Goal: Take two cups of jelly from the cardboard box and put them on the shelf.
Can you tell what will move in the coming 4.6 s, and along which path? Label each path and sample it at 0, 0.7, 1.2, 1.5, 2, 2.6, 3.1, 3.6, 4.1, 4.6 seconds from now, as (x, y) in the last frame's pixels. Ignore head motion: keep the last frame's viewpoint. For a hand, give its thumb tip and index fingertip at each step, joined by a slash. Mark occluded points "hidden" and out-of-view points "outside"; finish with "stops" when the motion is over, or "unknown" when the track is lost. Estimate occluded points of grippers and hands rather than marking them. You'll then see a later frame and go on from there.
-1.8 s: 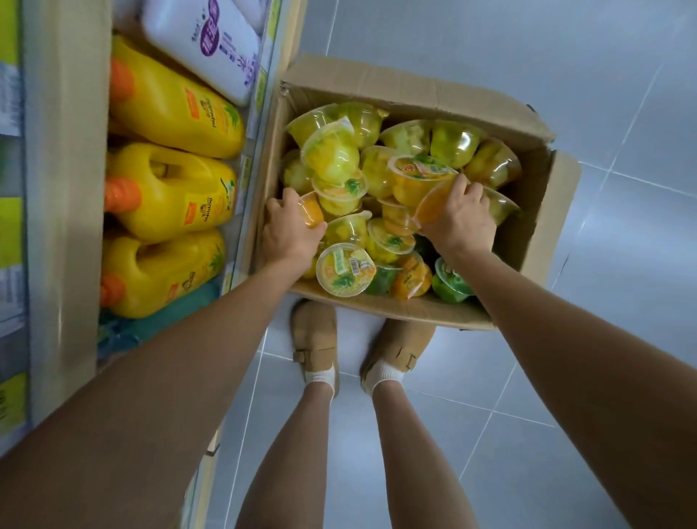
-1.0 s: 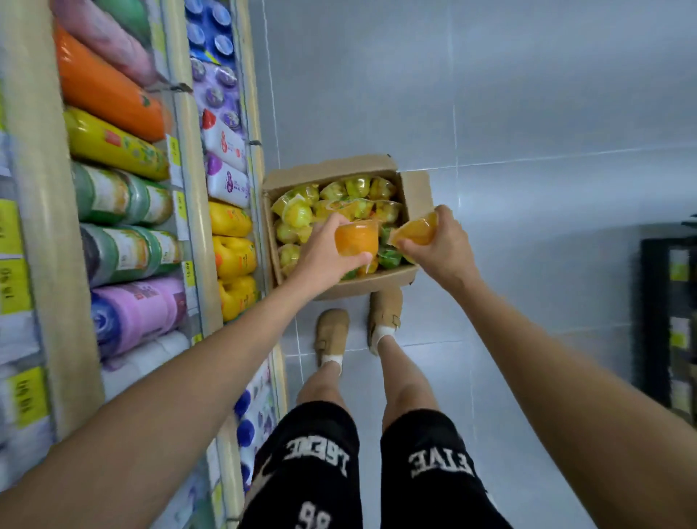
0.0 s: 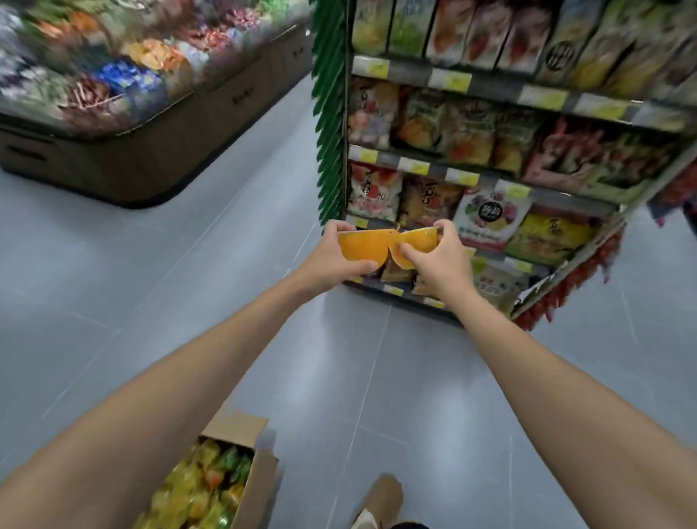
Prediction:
orange jelly cup: (365, 245) (536, 40) outside outside outside outside outside outside outside hidden
orange jelly cup: (414, 245) (590, 63) outside outside outside outside outside outside outside hidden
left hand: (379, 261)/(356, 229) (551, 53)/(504, 7) outside outside outside outside outside outside (493, 22)/outside (459, 184)/(440, 162)
right hand: (398, 238)/(432, 219) (576, 52)/(621, 39) outside outside outside outside outside outside outside (468, 172)/(468, 164)

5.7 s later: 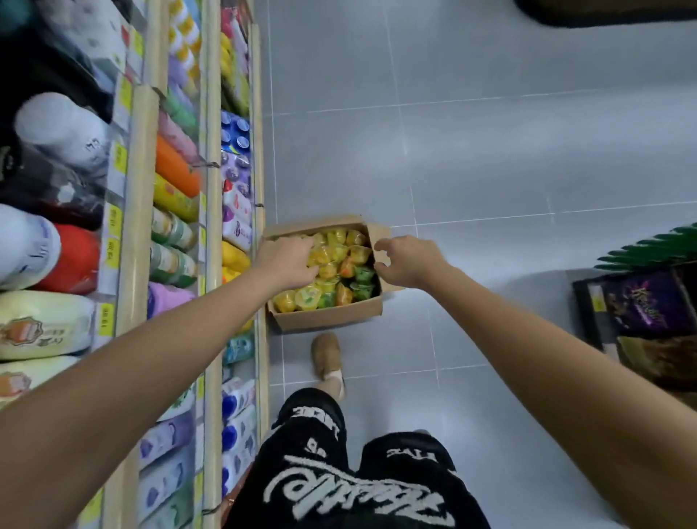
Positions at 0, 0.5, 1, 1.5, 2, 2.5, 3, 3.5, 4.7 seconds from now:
yellow jelly cup: (338, 252) (338, 252) (338, 252) (325, 252) (326, 247) (328, 240) (385, 255) outside hidden
yellow jelly cup: (359, 254) (359, 254) (359, 254) (357, 252) (354, 249) (369, 245) (444, 294) outside hidden
left hand: (320, 264)/(311, 245) (302, 258)/(293, 248) (330, 263)/(312, 252) (334, 255)/(313, 249) (334, 248)/(316, 243) (336, 244)/(317, 231) (391, 271)/(374, 228) outside unknown
right hand: (376, 259)/(377, 245) (333, 252)/(341, 250) (348, 258)/(356, 256) (351, 252)/(364, 245) (344, 249)/(365, 240) (357, 253)/(380, 241) (429, 294)/(453, 294) outside unknown

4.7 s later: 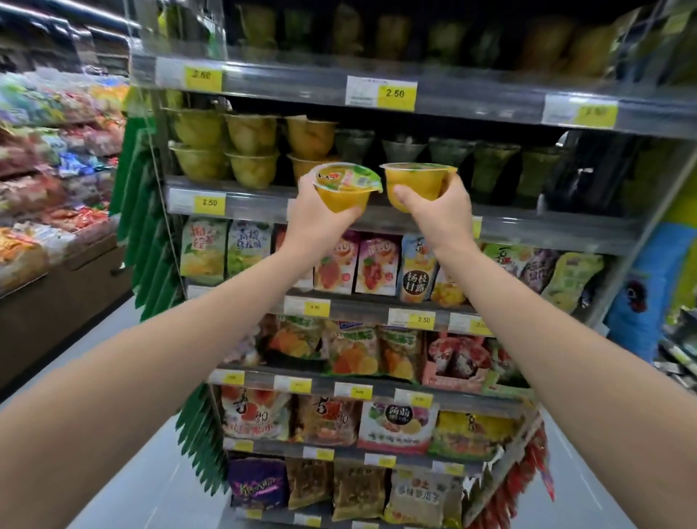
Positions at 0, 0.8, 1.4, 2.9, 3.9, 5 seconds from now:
yellow jelly cup: (346, 188) (385, 171) (371, 174) (367, 183) hidden hidden
yellow jelly cup: (417, 184) (435, 148) (383, 140) (374, 147) hidden hidden
left hand: (362, 205)/(326, 169) (395, 182)/(364, 159) (373, 177)/(351, 177) (359, 301)/(345, 281) unknown
right hand: (394, 183)/(424, 172) (414, 145)/(431, 147) (366, 143)/(384, 131) (381, 290)/(388, 284) outside unknown

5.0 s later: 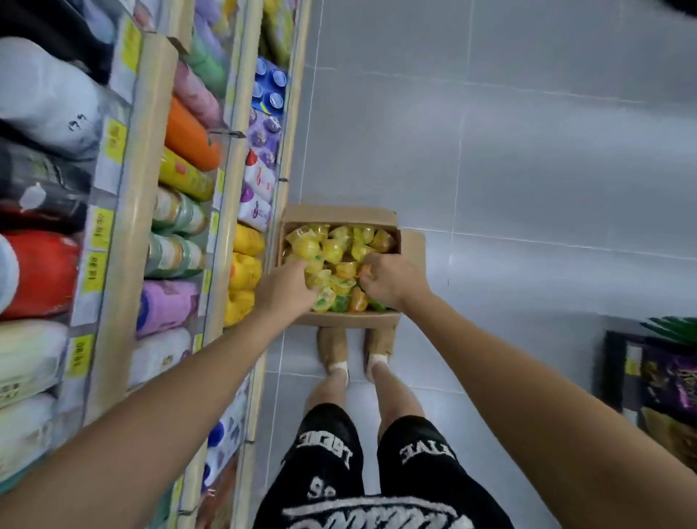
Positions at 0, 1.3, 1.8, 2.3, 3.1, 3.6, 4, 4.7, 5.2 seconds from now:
yellow-green jelly cup: (307, 248) (310, 245) (307, 242) (310, 248) (325, 244) (338, 216) (393, 195) (625, 329) outside
yellow-green jelly cup: (332, 251) (332, 251) (331, 249) (333, 252) (355, 245) (397, 217) (488, 224) outside outside
left hand: (315, 282)/(306, 266) (319, 254)/(298, 239) (316, 241)/(295, 240) (319, 248)/(300, 242) (333, 251)/(317, 235) (351, 227)/(326, 199) (406, 224)/(382, 164) (637, 389)/(629, 288) outside
right hand: (360, 269)/(363, 262) (329, 259)/(337, 240) (330, 253)/(338, 239) (327, 252)/(338, 245) (347, 249)/(356, 236) (385, 221)/(405, 201) (473, 229)/(510, 201) outside outside

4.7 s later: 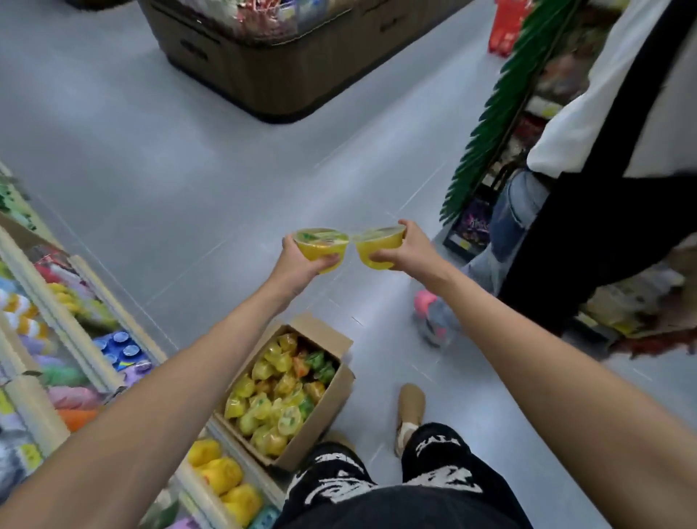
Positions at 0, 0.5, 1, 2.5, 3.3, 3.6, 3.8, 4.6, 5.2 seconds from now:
yellow-green jelly cup: (321, 248) (497, 219) outside outside outside outside outside outside outside
yellow-green jelly cup: (380, 247) (557, 238) outside outside outside outside outside outside outside
left hand: (337, 258)/(306, 237) (525, 234)/(485, 213) outside outside outside outside outside outside outside
right hand: (370, 255)/(396, 222) (549, 248)/(571, 232) outside outside outside outside outside outside outside

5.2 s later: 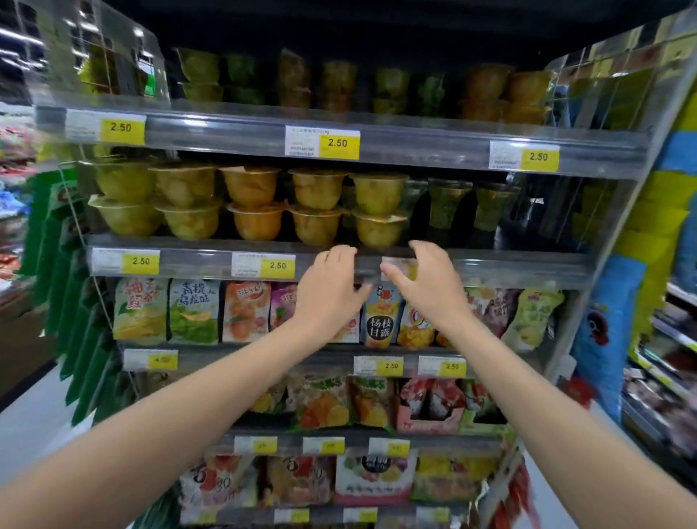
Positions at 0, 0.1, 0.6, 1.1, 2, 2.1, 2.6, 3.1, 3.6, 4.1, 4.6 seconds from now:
left hand: (371, 277)/(354, 241) (365, 296)/(349, 258) (314, 509)/(293, 433) outside unknown
right hand: (383, 262)/(412, 237) (383, 284)/(405, 255) (333, 484)/(343, 427) outside unknown

